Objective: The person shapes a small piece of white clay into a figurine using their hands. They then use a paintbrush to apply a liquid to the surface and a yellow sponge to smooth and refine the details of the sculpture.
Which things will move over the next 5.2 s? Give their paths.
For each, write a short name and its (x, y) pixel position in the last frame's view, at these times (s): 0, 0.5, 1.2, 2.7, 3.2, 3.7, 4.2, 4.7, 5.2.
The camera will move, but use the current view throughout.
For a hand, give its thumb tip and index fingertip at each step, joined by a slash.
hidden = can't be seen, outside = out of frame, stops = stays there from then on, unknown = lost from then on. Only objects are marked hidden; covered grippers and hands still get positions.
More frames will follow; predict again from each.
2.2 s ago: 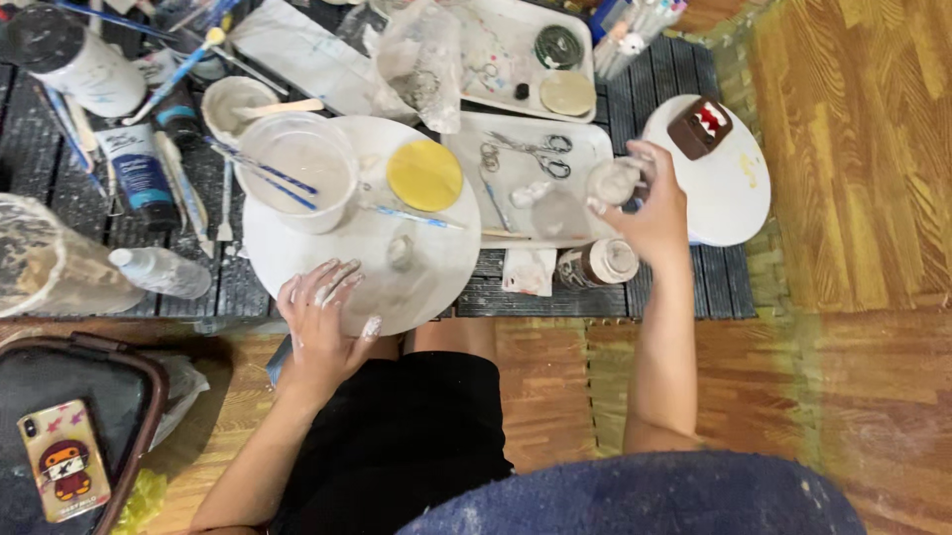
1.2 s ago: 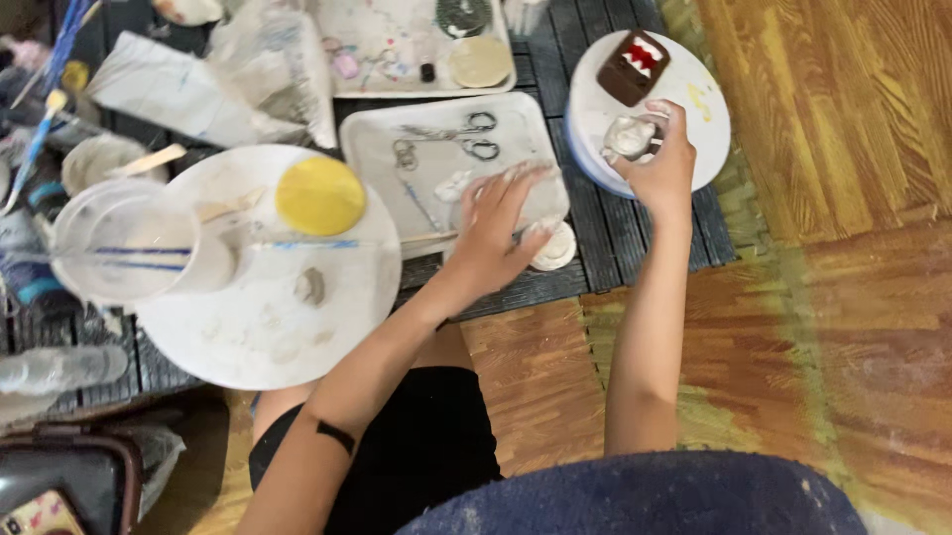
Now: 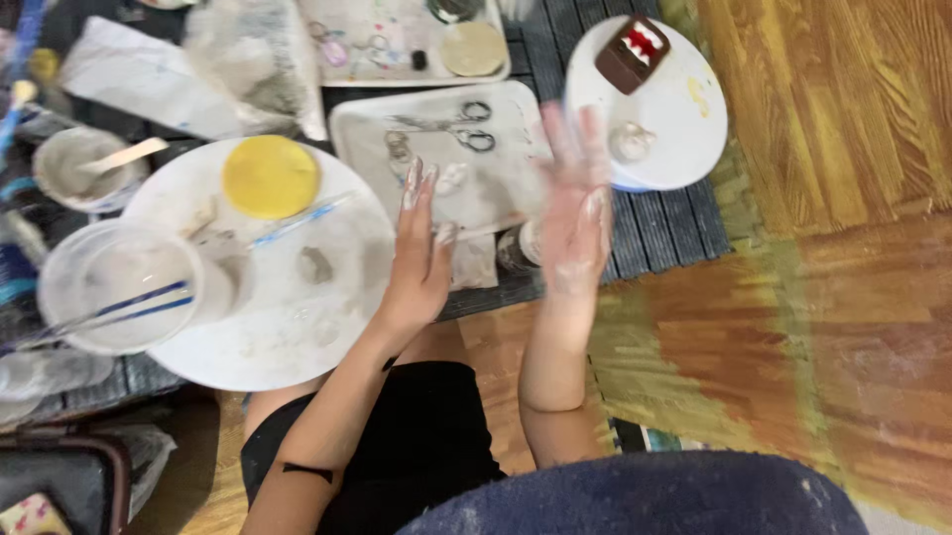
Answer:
small lump of grey-white clay: (314, 266) (314, 266) (340, 275) (329, 276) (371, 306) (309, 288) (324, 319) (357, 334) (314, 322)
left hand: (443, 243)/(428, 177) (283, 346)/(274, 308) (313, 344)/(292, 304) (300, 369)/(279, 320) (281, 370)/(258, 319) (312, 352)/(271, 312) (337, 342)/(307, 309) (355, 356)/(348, 347) (321, 341)/(311, 319)
right hand: (594, 194)/(589, 122) (399, 235)/(364, 202) (331, 273)/(314, 246) (343, 290)/(338, 256) (378, 286)/(396, 303) (345, 300)/(310, 255) (368, 239)/(332, 255) (421, 250)/(377, 282) (397, 218)/(343, 227)

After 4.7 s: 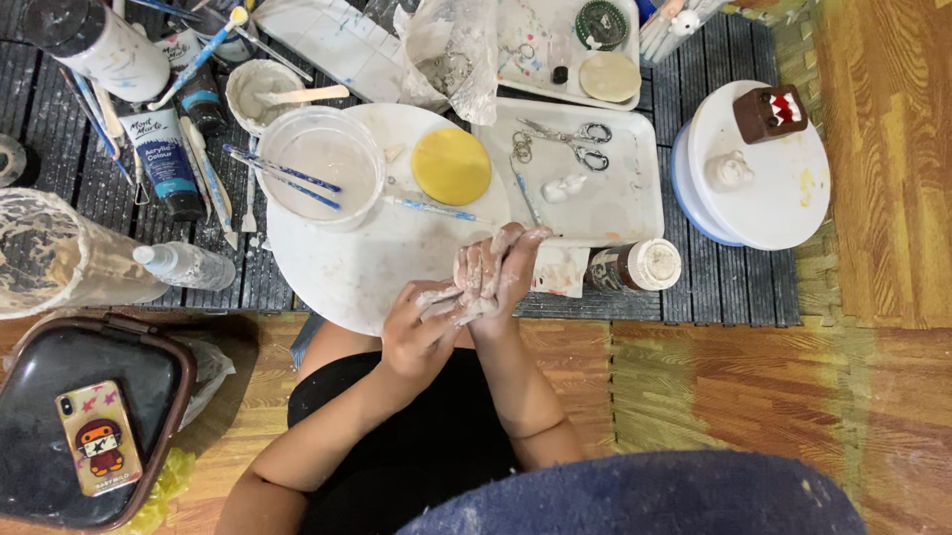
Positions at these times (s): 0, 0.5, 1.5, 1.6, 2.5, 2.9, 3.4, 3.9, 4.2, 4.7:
small lump of grey-white clay: (473, 294) (439, 273) (454, 259) (451, 251) (431, 272) (426, 270) (434, 259) (468, 233) (406, 228) (396, 226)
clear plastic water cup with blue brushes: (320, 165) (320, 165) (320, 165) (320, 165) (320, 165) (320, 165) (279, 179) (95, 375) outside outside
left hand: (461, 315)/(464, 303) (437, 292)/(438, 269) (467, 311)/(447, 257) (450, 299)/(431, 242) (356, 283)/(339, 242) (352, 264)/(249, 217) (351, 220)/(200, 138) (219, 394)/(8, 327) (100, 482)/outside outside
right hand: (547, 236)/(503, 253) (527, 203)/(480, 199) (543, 219)/(485, 225) (529, 222)/(486, 218) (420, 276)/(431, 248) (420, 279)/(424, 253) (425, 277)/(433, 240) (480, 212)/(463, 243) (414, 218)/(391, 211) (422, 159)/(417, 224)

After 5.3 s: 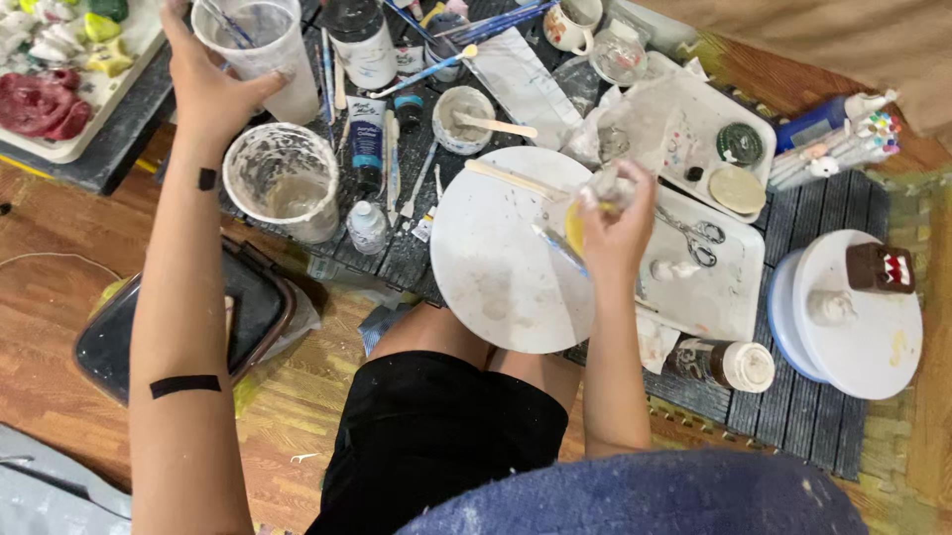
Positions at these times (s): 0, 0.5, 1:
small lump of grey-white clay: (607, 189) (596, 146) hidden
left hand: (282, 80)/(197, 1) (257, 115)/(187, 29) (319, 217)/(263, 160)
right hand: (582, 195)/(619, 161) (583, 171)/(592, 125) (539, 241)/(539, 211)

